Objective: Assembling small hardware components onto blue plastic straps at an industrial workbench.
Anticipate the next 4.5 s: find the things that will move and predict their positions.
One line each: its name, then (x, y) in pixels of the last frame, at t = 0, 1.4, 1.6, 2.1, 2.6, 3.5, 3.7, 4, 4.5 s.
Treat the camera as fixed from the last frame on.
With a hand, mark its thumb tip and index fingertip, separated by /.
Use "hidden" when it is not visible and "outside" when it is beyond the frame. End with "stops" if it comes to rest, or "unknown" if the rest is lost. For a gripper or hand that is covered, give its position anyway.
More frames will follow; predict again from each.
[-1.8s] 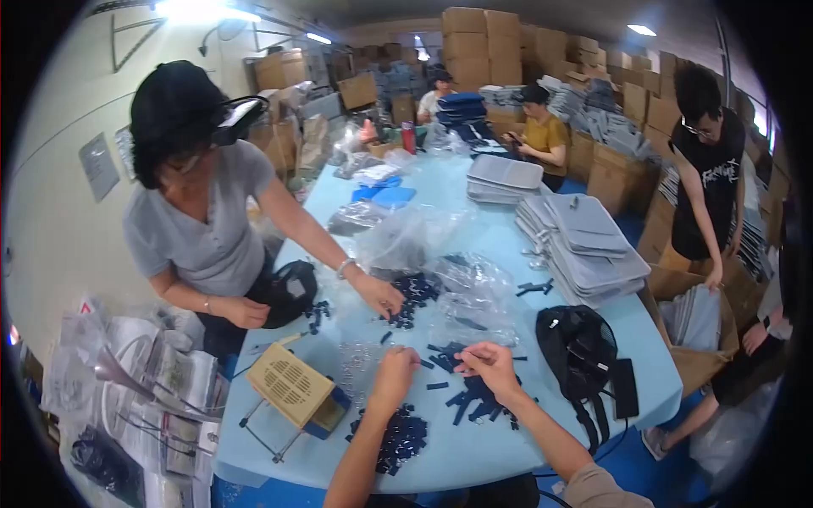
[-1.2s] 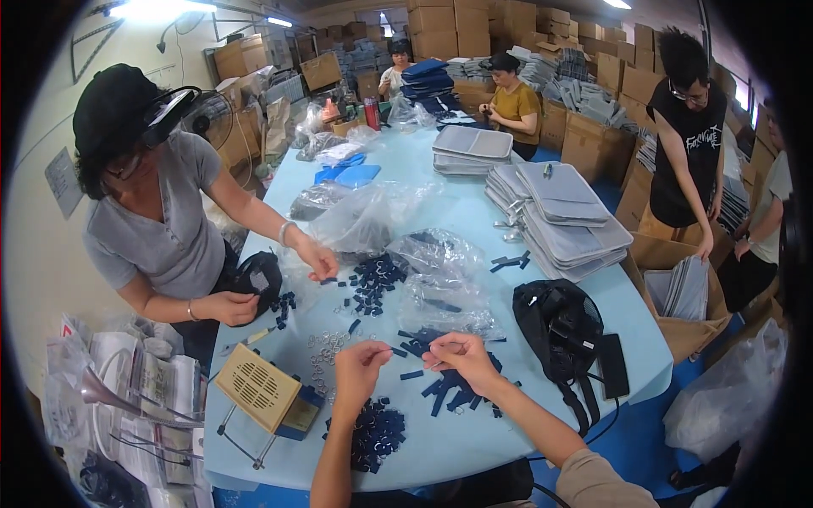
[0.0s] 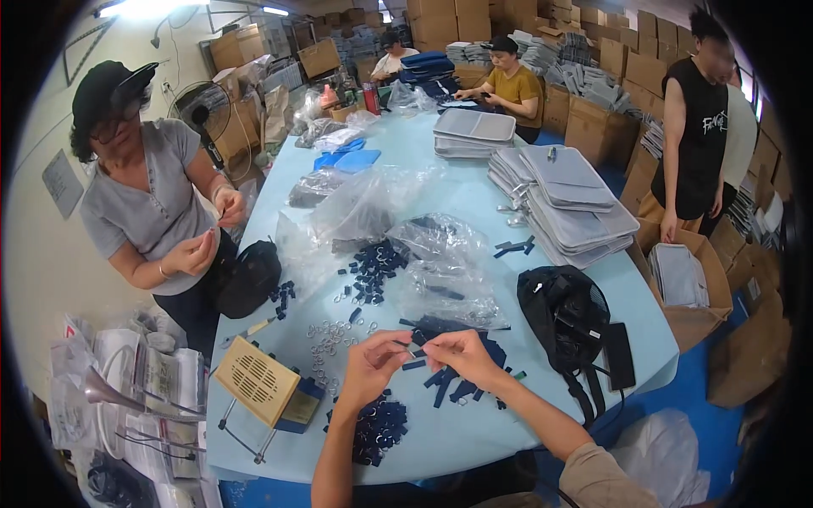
short dark blue strap: (418, 353) (420, 346) (416, 348) (389, 397) (240, 450) (246, 440) (246, 439) (243, 445) (354, 435)
small metal ring: (410, 352) (413, 347) (410, 349) (377, 400) hidden hidden hidden hidden (348, 439)
left hand: (406, 357)/(411, 336) (417, 350)/(415, 343) (414, 352)/(410, 344) (383, 401)/(374, 393) (236, 453)/(228, 449) (243, 444)/(236, 437) (243, 443)/(236, 437) (241, 449)/(232, 443) (361, 437)/(333, 429)
right hand: (429, 348)/(423, 351) (427, 351)/(423, 345) (423, 351)/(418, 346) (426, 361)/(423, 359) (418, 364)/(428, 371) (414, 368)/(426, 375) (413, 370)/(425, 375) (412, 372)/(424, 376) (400, 416)/(388, 402)

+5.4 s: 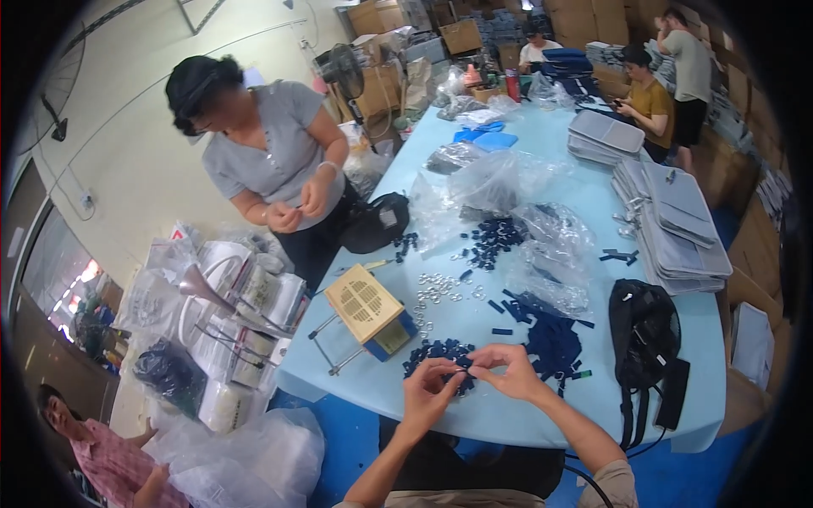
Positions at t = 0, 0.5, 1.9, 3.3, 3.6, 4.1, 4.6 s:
short dark blue strap: hidden hidden (518, 314) (503, 326) stops
small metal ring: hidden hidden (507, 311) (498, 325) (508, 325) (501, 325) (502, 327)
left hand: (460, 376)/(451, 364) (461, 307)/(459, 300) (501, 319)/(507, 312) (493, 322)/(500, 313) (507, 330)/(510, 321) (503, 326)/(500, 321) (505, 332)/(503, 323)
right hand: (473, 370)/(471, 360) (522, 337)/(520, 331) (525, 319)/(523, 312) (512, 332)/(510, 321) (514, 331)/(516, 318) (508, 335)/(511, 323) (510, 332)/(512, 329)

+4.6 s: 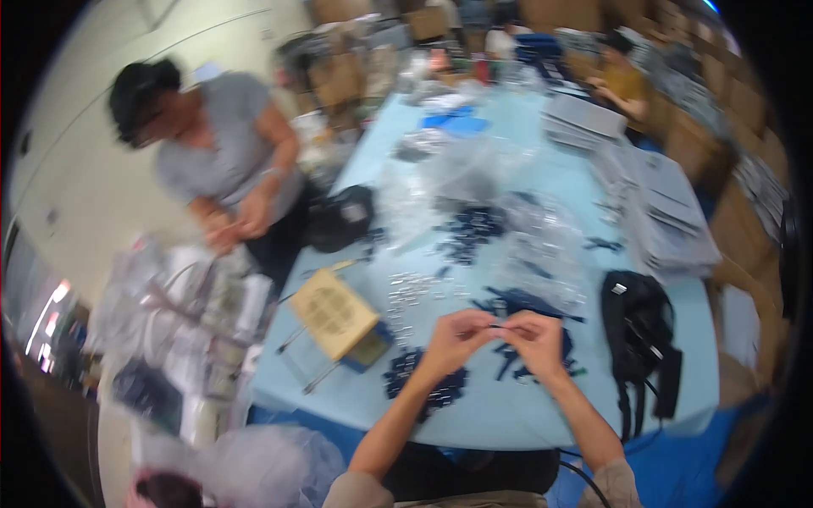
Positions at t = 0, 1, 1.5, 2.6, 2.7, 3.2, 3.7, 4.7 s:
short dark blue strap: (497, 326) (299, 368) (301, 366) (328, 365) (393, 364) (493, 323) (498, 325) hidden
left hand: (495, 332)/(492, 322) (295, 373)/(290, 368) (297, 369)/(291, 362) (321, 368)/(308, 360) (394, 367)/(377, 356) (497, 326)/(487, 314) (492, 331)/(486, 318) (444, 294)/(437, 293)
right hand: (500, 332)/(503, 329) (497, 335)/(497, 333) (495, 338)/(495, 336) (489, 343)/(488, 341) (480, 349)/(476, 343) (500, 328)/(503, 318) (503, 329)/(507, 319) (499, 340)/(496, 334)

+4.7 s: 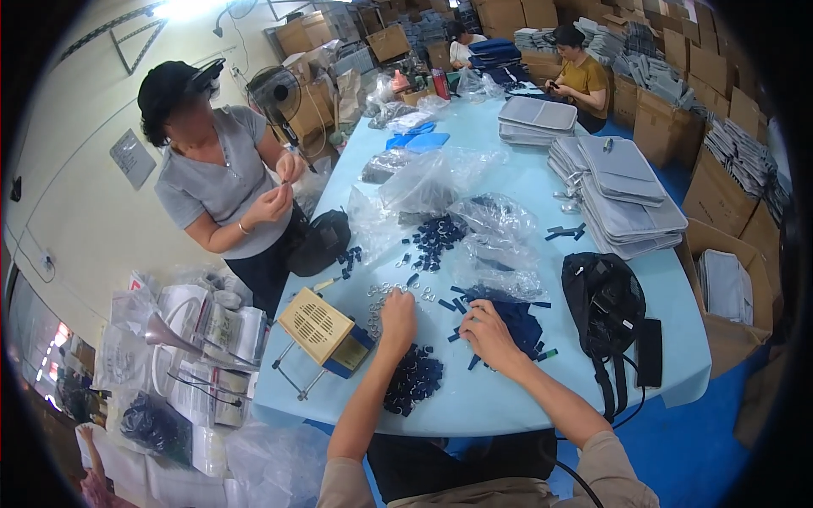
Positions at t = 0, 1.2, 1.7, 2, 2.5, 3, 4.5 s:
short dark blue strap: (455, 337) (457, 329) (456, 326) (458, 326) (462, 322) stops
left hand: (412, 304)/(406, 303) (440, 320)/(443, 319) (449, 328)/(455, 324) (458, 328)/(465, 323) (457, 321)/(458, 319) (458, 324)/(459, 318) (455, 321)/(452, 316)
right hand: (467, 337)/(463, 332) (467, 331)/(468, 327) (464, 327)/(460, 320) (464, 326)/(467, 317) stops

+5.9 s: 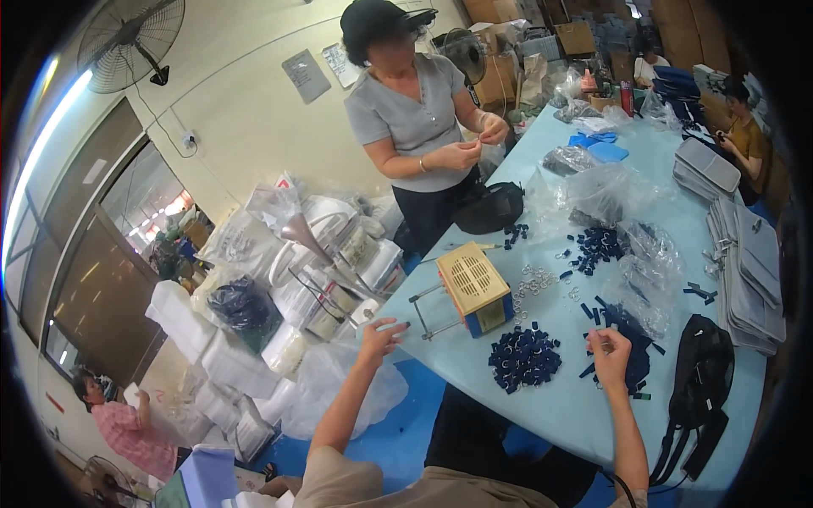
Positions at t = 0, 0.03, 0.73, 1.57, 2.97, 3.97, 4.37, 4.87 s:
short dark blue strap: (408, 324) (408, 321) (419, 319) (417, 322) (547, 358) hidden hidden hidden
left hand: (402, 325)/(393, 320) (403, 323)/(395, 318) (415, 319)/(408, 313) (412, 323)/(403, 314) (539, 364)/(537, 353) (523, 313)/(525, 313) (527, 309)/(528, 311) (565, 335)/(567, 334)
right hand: (592, 331)/(592, 337) (592, 331)/(593, 336) (591, 332)/(592, 338) (589, 333)/(590, 341) (553, 362)/(554, 355) (588, 340)/(589, 335) (585, 334)/(586, 328) (579, 338)/(576, 331)

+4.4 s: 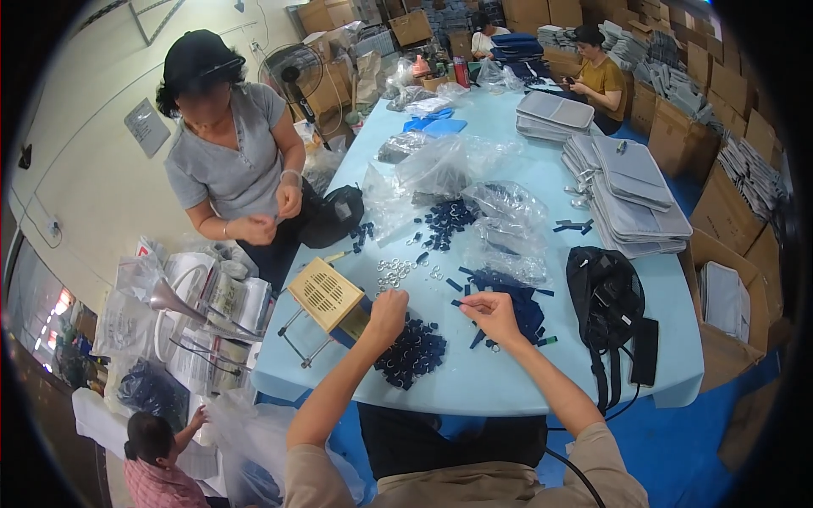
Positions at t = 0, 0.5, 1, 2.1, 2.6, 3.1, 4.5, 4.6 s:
short dark blue strap: (459, 304) (449, 314) (444, 322) (443, 322) (437, 327) (287, 363) (290, 352) (314, 349)
left hand: (397, 305)/(398, 306) (441, 317)/(443, 314) (435, 322)/(440, 317) (443, 328)/(438, 324) (436, 332)/(431, 325) (286, 366)/(273, 364) (288, 354)/(273, 349) (311, 352)/(295, 347)
right hand: (462, 308)/(461, 302) (457, 314)/(452, 308) (449, 324)/(447, 317) (451, 326)/(449, 322) (446, 330)/(444, 323) (452, 324)/(452, 327) stops

